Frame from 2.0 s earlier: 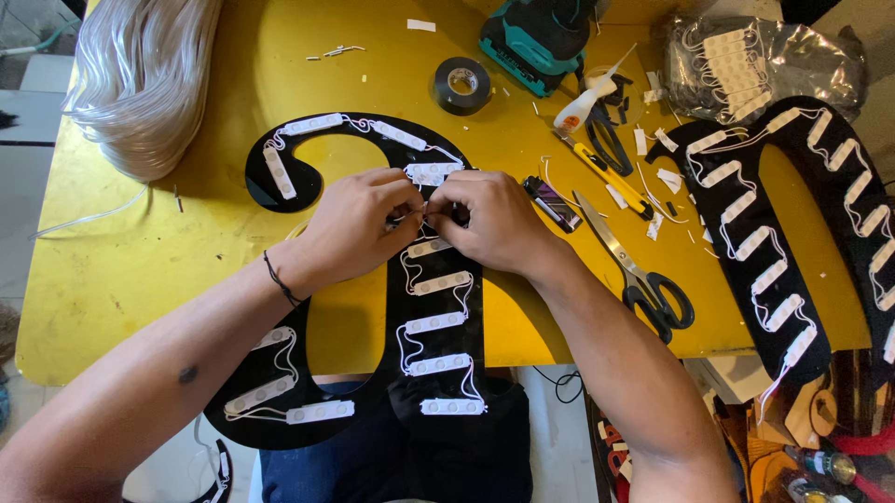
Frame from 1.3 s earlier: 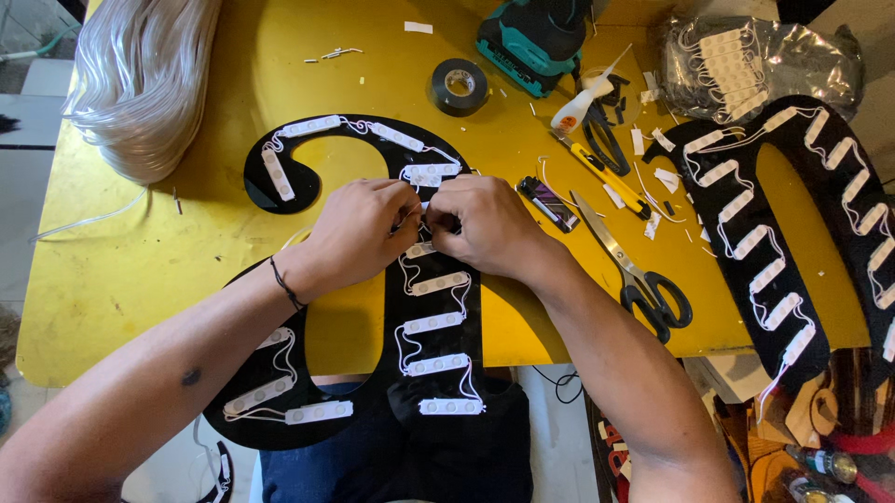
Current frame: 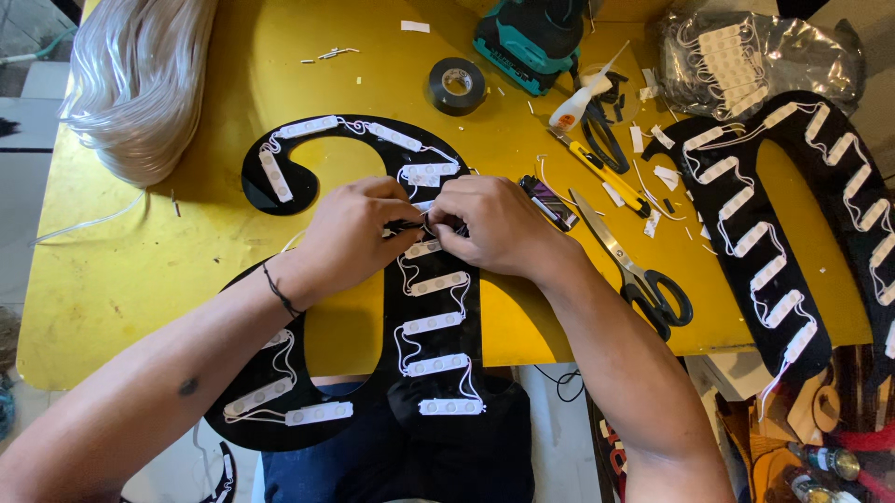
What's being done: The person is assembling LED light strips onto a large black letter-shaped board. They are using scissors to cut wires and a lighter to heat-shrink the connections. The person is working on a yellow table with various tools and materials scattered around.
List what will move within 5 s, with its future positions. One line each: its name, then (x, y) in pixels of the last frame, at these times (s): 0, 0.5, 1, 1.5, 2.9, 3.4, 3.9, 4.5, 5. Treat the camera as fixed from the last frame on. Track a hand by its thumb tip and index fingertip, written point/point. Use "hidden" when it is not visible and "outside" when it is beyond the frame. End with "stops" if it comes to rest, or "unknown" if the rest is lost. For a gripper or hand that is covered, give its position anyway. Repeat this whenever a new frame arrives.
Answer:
right hand: (437, 226)/(445, 226) (436, 229)/(437, 228) (441, 220)/(428, 206) (435, 237)/(438, 234) (430, 218)/(415, 205) (422, 213)/(413, 223) (414, 211)/(414, 218) (412, 215)/(416, 218) (425, 215)/(431, 216)

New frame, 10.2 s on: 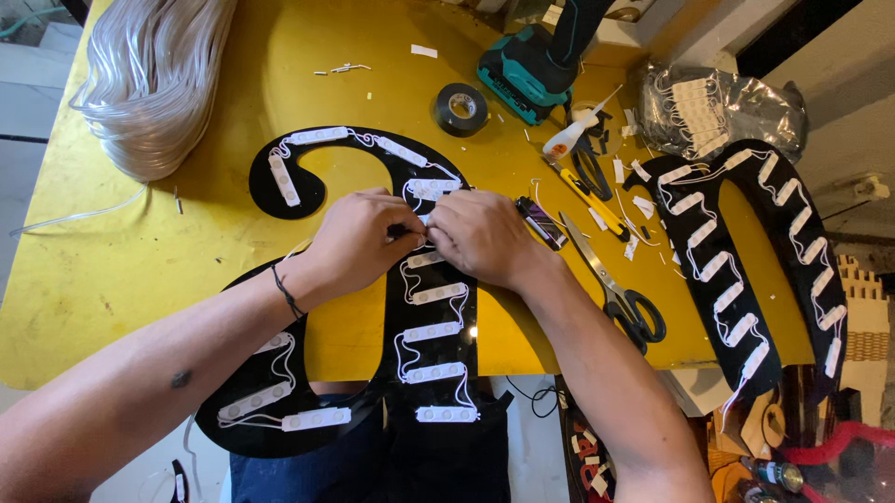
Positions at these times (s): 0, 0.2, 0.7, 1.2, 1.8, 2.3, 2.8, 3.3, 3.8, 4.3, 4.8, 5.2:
left hand: (417, 239)/(416, 236) (418, 241)/(418, 237) (417, 239)/(419, 233) (414, 237)/(415, 226) (406, 216)/(414, 211) (418, 238)/(422, 222) (415, 240)/(424, 222) (416, 239)/(420, 229) (418, 238)/(420, 215) (419, 242)/(418, 188) stops
right hand: (427, 229)/(444, 232) (434, 217)/(449, 233) (429, 223)/(438, 230) (429, 234)/(424, 234) (434, 223)/(439, 234) (438, 210)/(440, 230) (435, 236)/(428, 238) (436, 240)/(429, 242) (436, 231)/(433, 235) (424, 234)/(415, 233) (426, 215)/(449, 230) (433, 230)/(427, 228)

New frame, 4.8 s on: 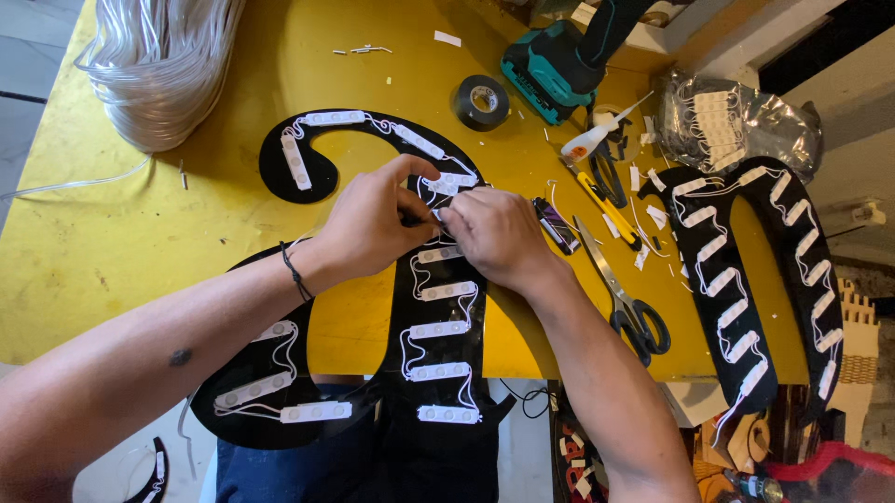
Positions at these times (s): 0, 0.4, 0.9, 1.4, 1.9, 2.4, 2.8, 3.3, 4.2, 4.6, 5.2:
right hand: (445, 210)/(465, 227) (451, 226)/(446, 223) (442, 230)/(460, 238) (461, 216)/(460, 224) (447, 231)/(456, 236) (453, 218)/(457, 232) (457, 219)/(451, 226) (449, 229)/(460, 241) (457, 221)/(458, 232) (450, 219)/(464, 235) (450, 223)/(451, 227)

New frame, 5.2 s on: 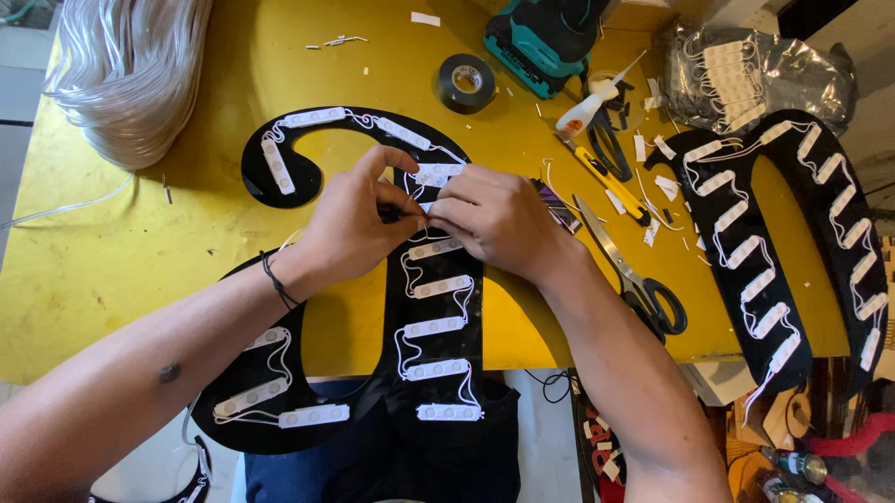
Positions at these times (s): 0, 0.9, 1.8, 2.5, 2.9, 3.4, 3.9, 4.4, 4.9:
black-handled scissors: (629, 275) (620, 272) (511, 327) (454, 297) (454, 290) (455, 288) (456, 285) (585, 243) (623, 261)
left hand: (418, 228)/(417, 172) (415, 225)/(416, 176) (415, 226)/(406, 191) (414, 225)/(401, 196) (416, 226)/(404, 199) (417, 225)/(404, 197) (417, 224)/(403, 200) (416, 220)/(412, 193) (405, 222)/(411, 209)
right hand: (430, 212)/(433, 216) (628, 296)/(642, 267) (483, 387)/(511, 310) (432, 335)/(453, 278) (435, 329)/(456, 275) (436, 332)/(458, 275) (435, 320)/(452, 268) (577, 297)/(593, 250) (630, 310)/(653, 259)

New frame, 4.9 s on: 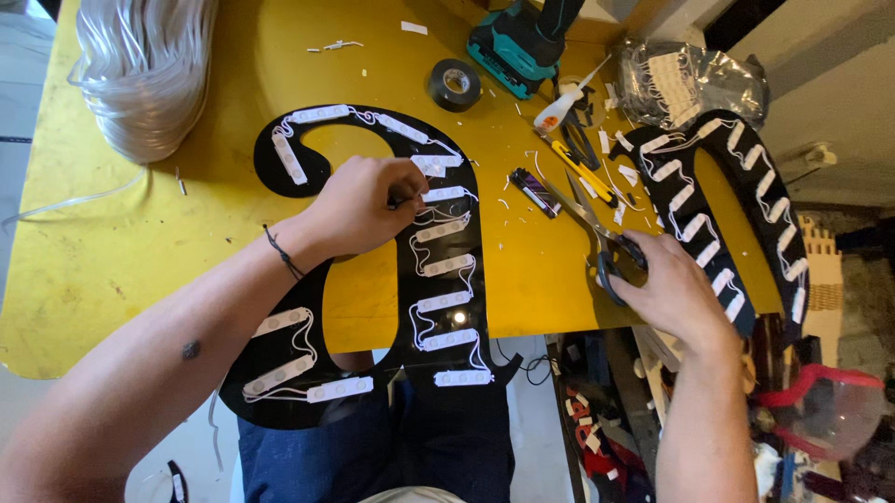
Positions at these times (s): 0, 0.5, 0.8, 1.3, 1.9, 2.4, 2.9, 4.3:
right hand: (611, 278)/(626, 234) (509, 205)/(499, 198) (443, 209)/(433, 206) (448, 198)/(444, 209) (442, 202)/(436, 209) (444, 205)/(436, 205) (444, 204)/(437, 198) (445, 206)/(435, 194)

